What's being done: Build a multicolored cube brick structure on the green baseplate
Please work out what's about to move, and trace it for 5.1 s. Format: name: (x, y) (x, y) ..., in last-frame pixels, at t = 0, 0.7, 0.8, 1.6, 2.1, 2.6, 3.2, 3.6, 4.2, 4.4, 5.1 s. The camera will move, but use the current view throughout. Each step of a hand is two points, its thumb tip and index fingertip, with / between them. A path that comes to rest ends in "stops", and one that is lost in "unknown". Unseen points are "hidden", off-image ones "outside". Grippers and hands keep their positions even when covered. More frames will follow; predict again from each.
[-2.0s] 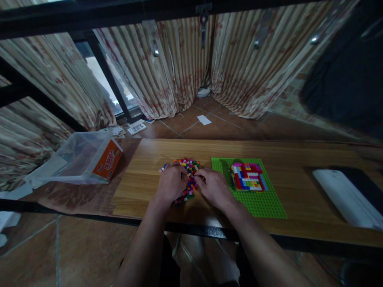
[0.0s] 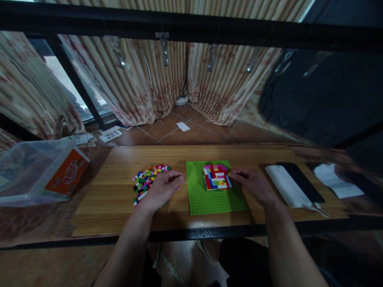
left hand: (186, 178)/(185, 182) (185, 179)/(185, 182) (184, 179)/(185, 181) (179, 176)/(181, 179) (130, 160)/(134, 163) (102, 166)/(106, 168) (103, 165)/(107, 169) (115, 169)/(119, 171) (130, 194)/(138, 188) (131, 193)/(138, 190) (136, 187)/(138, 186)
right hand: (230, 175)/(230, 177) (226, 173)/(227, 171) (227, 171)/(227, 171) (221, 170)/(223, 171) (176, 188)/(174, 186) (129, 214)/(129, 213) (132, 200)/(133, 201) (153, 216)/(158, 224) (155, 205)/(155, 209) stops

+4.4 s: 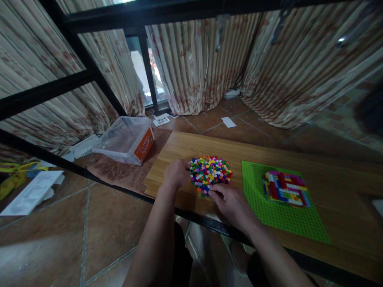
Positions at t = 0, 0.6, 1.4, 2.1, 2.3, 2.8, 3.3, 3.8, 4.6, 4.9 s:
small dark brick: hidden (192, 164) (251, 170) (280, 173) (280, 172) (271, 169) hidden hidden hidden hidden
left hand: (187, 173)/(191, 173) (193, 169)/(195, 168) (246, 172)/(253, 172) (272, 174)/(282, 174) (273, 174)/(282, 174) (273, 175)/(275, 165) (274, 175)/(275, 166) (248, 165)/(252, 163) (191, 176)/(196, 172) (193, 176)/(197, 173)
right hand: (210, 191)/(207, 196) (211, 190)/(209, 196) (313, 166)/(301, 168) (340, 169)/(326, 172) (322, 169)/(310, 170) (282, 171)/(280, 166) (280, 170)/(277, 168) (285, 172)/(283, 172) (282, 175)/(283, 177) (282, 176)/(282, 178)

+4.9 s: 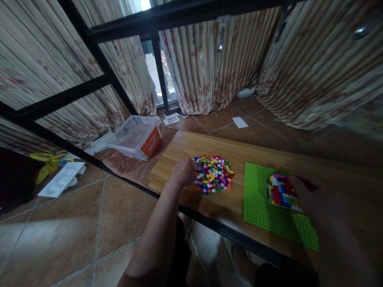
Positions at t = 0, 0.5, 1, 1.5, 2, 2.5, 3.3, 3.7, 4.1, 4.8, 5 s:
small dark brick: hidden hidden (198, 171) (238, 174) (282, 177) (283, 177) hidden hidden hidden hidden hidden
left hand: (194, 174)/(198, 172) (195, 174)/(198, 173) (195, 174)/(198, 172) (233, 175)/(238, 177) (277, 179)/(285, 179) (276, 180)/(285, 178) (276, 178)/(278, 175) (264, 169)/(264, 168) (226, 149)/(224, 148) (207, 148)/(205, 147) (209, 150)/(208, 149)
right hand: (289, 181)/(289, 182) (291, 179)/(289, 180) (289, 178)/(288, 180) (298, 175)/(289, 175) (301, 173)/(289, 175) (291, 176)/(286, 172) (287, 176)/(283, 172) (298, 174)/(289, 173) (305, 174)/(297, 174) (229, 189)/(229, 187) (227, 188)/(227, 188)

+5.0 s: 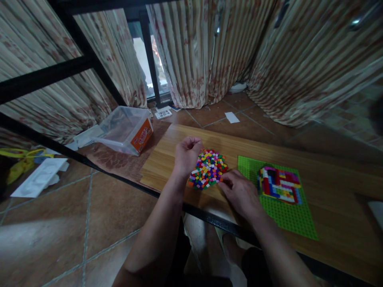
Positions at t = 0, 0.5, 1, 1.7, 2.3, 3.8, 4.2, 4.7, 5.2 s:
small orange brick: (221, 180) (239, 166) (267, 162) (266, 169) (267, 169) (264, 166) stops
left hand: (203, 143)/(202, 143) (224, 154)/(224, 154) (240, 165)/(244, 166) (252, 187)/(267, 169) (255, 188)/(270, 171) (260, 198)/(265, 171) (262, 198)/(264, 169) (261, 197)/(264, 166) (257, 191)/(261, 177)
right hand: (220, 182)/(220, 181) (238, 170)/(237, 163) (267, 165)/(266, 160) (270, 170)/(264, 166) (268, 171)/(264, 166) (280, 166)/(269, 168) (272, 165)/(271, 167) (269, 164)/(267, 165) (266, 164)/(264, 165)

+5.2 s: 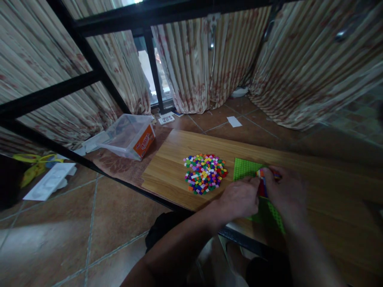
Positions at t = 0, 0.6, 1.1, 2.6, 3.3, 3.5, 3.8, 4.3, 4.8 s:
small green brick: hidden hidden hidden (252, 173) (263, 177) (264, 176) (263, 177) (263, 178) (259, 176)
left hand: (257, 196)/(261, 183) (198, 170)/(202, 170) (202, 166)/(205, 168) (246, 179)/(254, 175) (259, 187)/(268, 177) (259, 187)/(267, 177) (258, 188)/(268, 178) (258, 188)/(267, 178) (253, 182)/(263, 179)

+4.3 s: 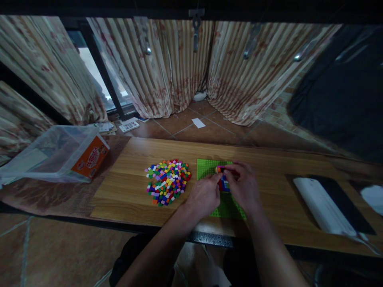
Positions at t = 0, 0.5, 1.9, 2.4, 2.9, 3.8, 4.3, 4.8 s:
left hand: (217, 186)/(224, 175) (213, 182)/(220, 177) (219, 175)/(220, 164) (218, 178)/(218, 163) (172, 167)/(174, 160) (153, 181)/(158, 178) (157, 179)/(159, 180) (155, 175)/(157, 175)

